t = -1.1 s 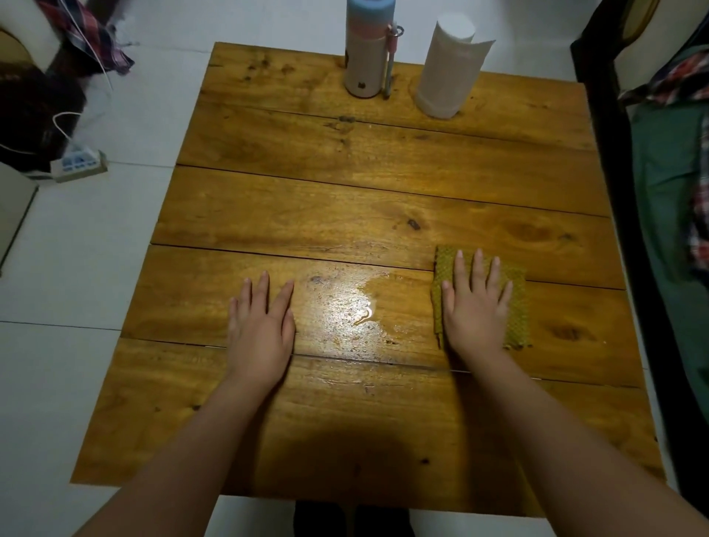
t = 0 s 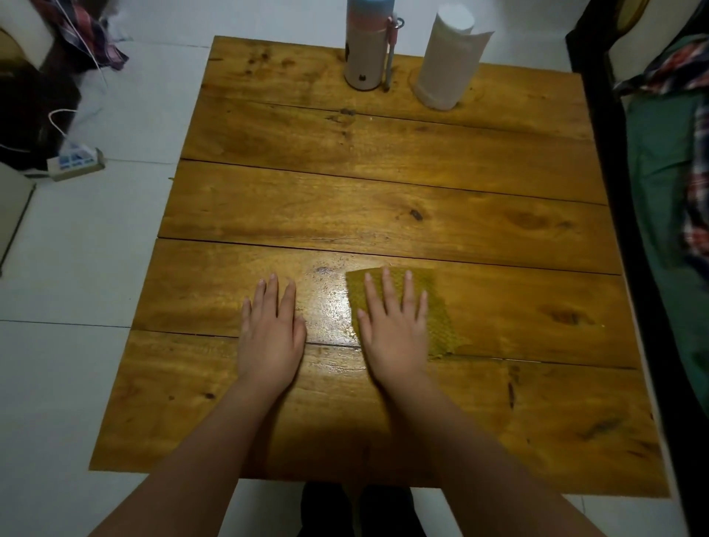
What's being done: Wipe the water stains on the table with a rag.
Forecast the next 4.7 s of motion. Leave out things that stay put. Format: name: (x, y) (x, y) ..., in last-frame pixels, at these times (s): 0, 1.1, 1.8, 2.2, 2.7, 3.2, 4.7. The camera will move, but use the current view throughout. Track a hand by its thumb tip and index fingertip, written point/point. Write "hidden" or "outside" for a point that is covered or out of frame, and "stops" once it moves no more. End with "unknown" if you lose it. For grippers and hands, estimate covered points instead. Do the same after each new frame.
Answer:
yellow-green rag: (399, 313) (390, 324) (435, 307) (401, 339) (488, 294) (401, 315) (487, 331)
left hand: (300, 310)/(289, 272) (297, 311)/(288, 276) (297, 310)/(287, 279) (296, 310)/(287, 277) (300, 306)/(288, 275) (296, 300)/(286, 274) (309, 291)/(300, 259)
right hand: (358, 309)/(370, 269) (352, 321)/(363, 286) (394, 292)/(413, 256) (365, 344)/(370, 308) (448, 274)/(469, 244) (361, 326)/(368, 288) (449, 324)/(462, 284)

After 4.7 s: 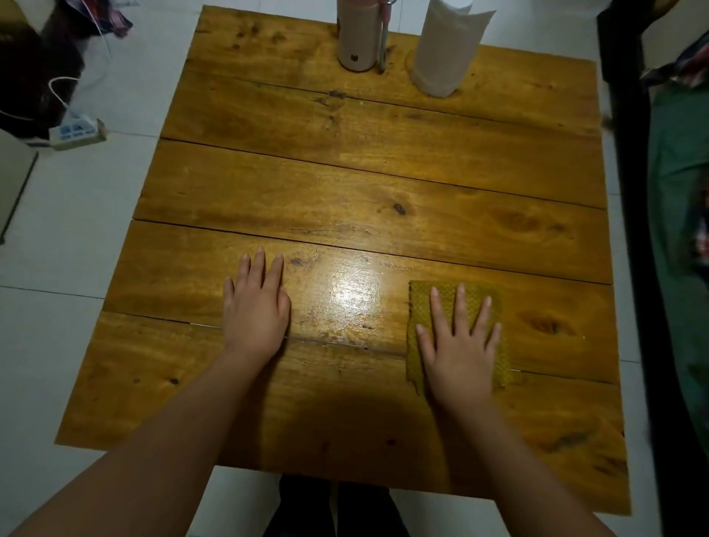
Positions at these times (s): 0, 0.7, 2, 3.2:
yellow-green rag: (458, 335) (367, 340) (358, 332) (247, 83)
left hand: (281, 283)/(275, 249) (284, 291)/(276, 257) (328, 319)/(322, 321) (217, 49)/(216, 44)
right hand: (419, 326)/(438, 285) (340, 334)/(344, 306) (392, 307)/(396, 310) (280, 83)/(285, 72)

